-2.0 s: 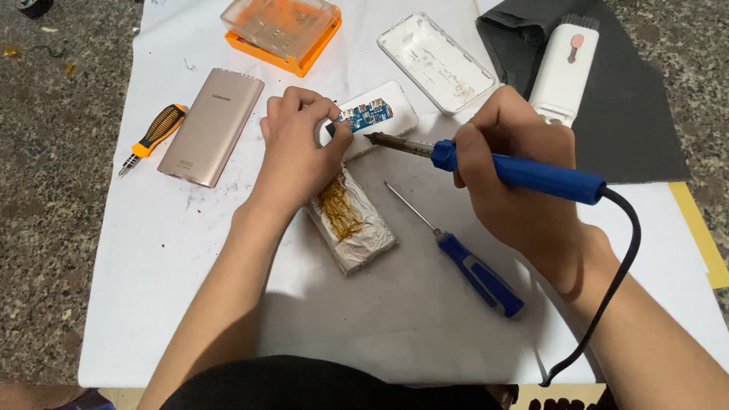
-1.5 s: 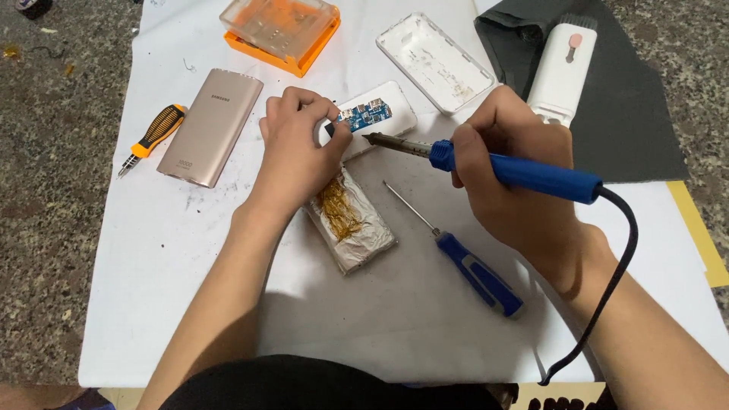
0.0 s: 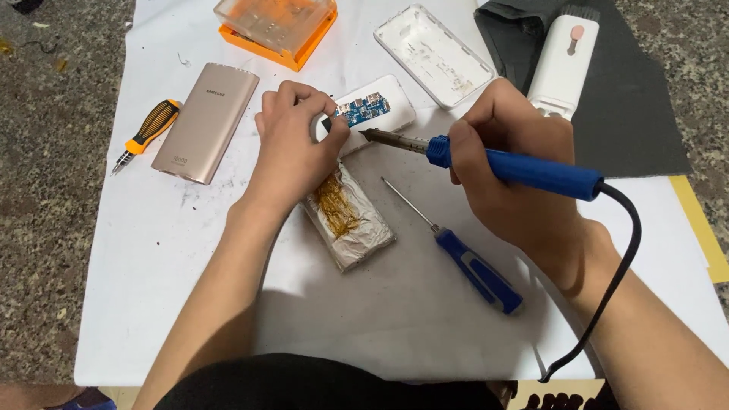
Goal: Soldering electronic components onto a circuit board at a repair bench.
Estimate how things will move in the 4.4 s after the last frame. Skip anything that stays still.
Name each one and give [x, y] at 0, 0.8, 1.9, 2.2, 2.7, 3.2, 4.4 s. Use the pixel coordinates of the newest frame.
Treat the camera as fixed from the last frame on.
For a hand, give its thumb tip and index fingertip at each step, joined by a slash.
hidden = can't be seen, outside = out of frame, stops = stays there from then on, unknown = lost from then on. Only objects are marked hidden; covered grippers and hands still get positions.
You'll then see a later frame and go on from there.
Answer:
left hand: [341, 120]/[339, 119] [341, 118]/[339, 120] [342, 118]/[342, 120] [342, 120]/[342, 121] [344, 122]/[345, 124] [343, 132]/[343, 136] [345, 125]/[343, 133]
right hand: [452, 123]/[469, 152] [454, 122]/[467, 153] [462, 121]/[474, 146] [466, 117]/[477, 144] [468, 115]/[475, 144] [457, 135]/[467, 155] [455, 131]/[472, 152]

